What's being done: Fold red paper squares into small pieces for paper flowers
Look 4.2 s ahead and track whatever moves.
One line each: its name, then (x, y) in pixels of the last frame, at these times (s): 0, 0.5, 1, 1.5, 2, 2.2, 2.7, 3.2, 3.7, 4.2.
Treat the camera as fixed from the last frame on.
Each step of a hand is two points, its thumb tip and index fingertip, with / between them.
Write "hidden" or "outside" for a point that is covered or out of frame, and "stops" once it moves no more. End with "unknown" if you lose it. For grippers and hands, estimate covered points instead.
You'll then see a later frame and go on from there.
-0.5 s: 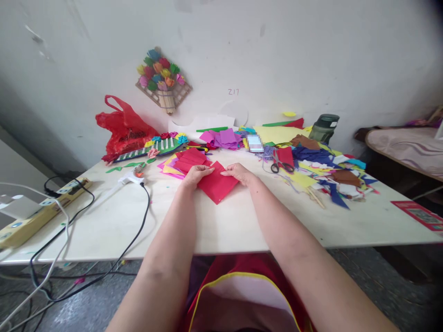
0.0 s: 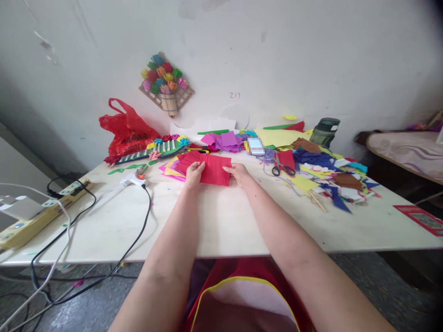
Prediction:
red paper square: (216, 171) (218, 187) stops
left hand: (206, 162)/(204, 165) (214, 171)/(214, 172) (216, 172)/(213, 174) (215, 174)/(216, 173) (213, 174)/(216, 169) stops
right hand: (223, 167)/(224, 168) (221, 179)/(223, 180) (222, 174)/(226, 176) (225, 172)/(223, 170) (227, 173)/(223, 168) (227, 173)/(223, 169) (228, 173)/(224, 169) (229, 174)/(224, 171) (229, 168)/(224, 170) (223, 172)/(228, 176)

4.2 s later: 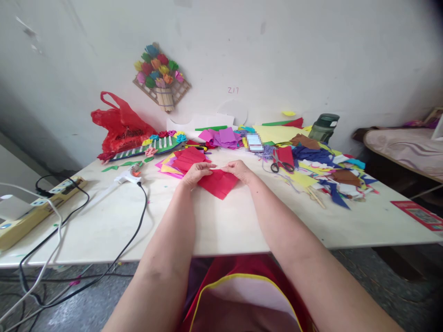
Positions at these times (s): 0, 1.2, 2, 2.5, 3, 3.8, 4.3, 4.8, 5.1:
red paper square: (219, 183) (219, 186) (218, 168) (220, 169) (220, 171) (218, 176) stops
left hand: (213, 173)/(216, 166) (219, 173)/(217, 175) (210, 160)/(207, 165) (214, 160)/(211, 166) (217, 164)/(213, 169) (215, 163)/(214, 168) (211, 162)/(210, 166) stops
right hand: (221, 169)/(227, 173) (220, 169)/(227, 174) (229, 153)/(225, 162) (221, 166)/(222, 162) (220, 169)/(221, 165) (216, 176)/(216, 171) (217, 167)/(219, 169) (218, 165)/(215, 161) (219, 165)/(215, 159)

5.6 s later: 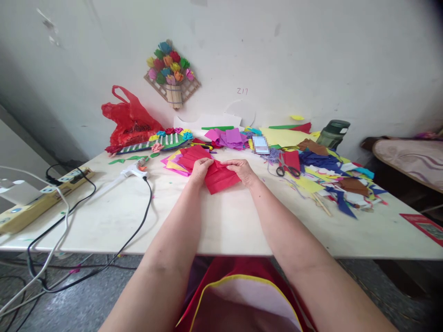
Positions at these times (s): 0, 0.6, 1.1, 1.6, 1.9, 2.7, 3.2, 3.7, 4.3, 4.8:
red paper square: (221, 177) (221, 176) (223, 176) (224, 177) (224, 179) (224, 181) (221, 168) (227, 165) (225, 171) (224, 169)
left hand: (215, 161)/(214, 164) (217, 160)/(214, 167) (220, 160)/(218, 166) (223, 163)/(220, 167) (224, 165)/(218, 168) (225, 164)/(218, 168) (212, 153)/(209, 160) (216, 154)/(215, 160) (222, 160)/(216, 168) (216, 158)/(214, 165)
right hand: (227, 168)/(222, 163) (230, 166)/(222, 165) (228, 158)/(227, 165) (224, 165)/(228, 170) (224, 166)/(227, 171) (224, 167)/(226, 172) (231, 155)/(227, 161) (221, 164)/(223, 161) (219, 173)/(220, 169) (225, 164)/(226, 167)

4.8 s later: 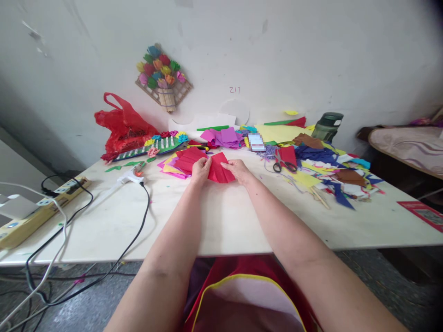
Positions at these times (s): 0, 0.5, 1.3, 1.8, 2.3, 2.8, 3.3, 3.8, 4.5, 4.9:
red paper square: (220, 169) (220, 170) (219, 172) (220, 172) (219, 172) (220, 174) (221, 175) (221, 176) (221, 176) (223, 179)
left hand: (212, 159)/(210, 166) (211, 160)/(210, 166) (211, 160)/(210, 165) (214, 159)/(211, 167) (213, 159)/(211, 166) (217, 160)/(214, 168) (219, 161)/(215, 168) (219, 162)/(217, 167) (221, 165)/(220, 167) (223, 170)/(222, 169)
right hand: (221, 164)/(222, 167) (221, 162)/(219, 158) (225, 166)/(218, 163) (226, 165)/(218, 165) (219, 163)/(220, 163) (219, 163)/(226, 170) stops

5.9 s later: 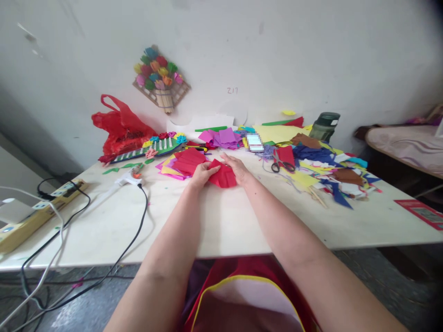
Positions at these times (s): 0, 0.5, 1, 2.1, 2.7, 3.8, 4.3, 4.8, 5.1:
red paper square: (223, 175) (209, 160) (213, 164) (219, 172) stops
left hand: (220, 167)/(219, 167) (200, 155)/(200, 158) (206, 159)/(206, 159) (213, 167)/(210, 169) (214, 171)/(211, 170) (210, 170)/(210, 167) (209, 169)/(210, 166) (210, 166)/(211, 166) (215, 169)/(212, 164)
right hand: (222, 156)/(219, 159) (211, 167)/(211, 168) (219, 168)/(218, 168) (223, 169)/(225, 169) (225, 170)/(225, 169) (225, 170)/(224, 168) (226, 169)/(222, 164) (227, 163)/(223, 166) (223, 167)/(222, 163)

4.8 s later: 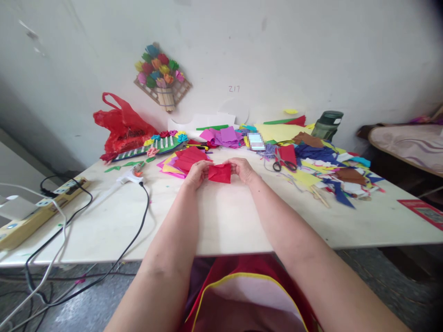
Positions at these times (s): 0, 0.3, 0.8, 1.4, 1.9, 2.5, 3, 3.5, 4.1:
red paper square: (220, 172) (220, 174) (221, 174) (219, 176) (219, 176) (218, 174) (212, 165) stops
right hand: (228, 162)/(225, 164) (224, 166)/(224, 162) (223, 164)/(225, 168) (221, 165)/(224, 169) (221, 167)/(223, 170) (221, 162)/(221, 166) (220, 167)/(217, 159) (218, 169)/(221, 166) (218, 167)/(221, 164)

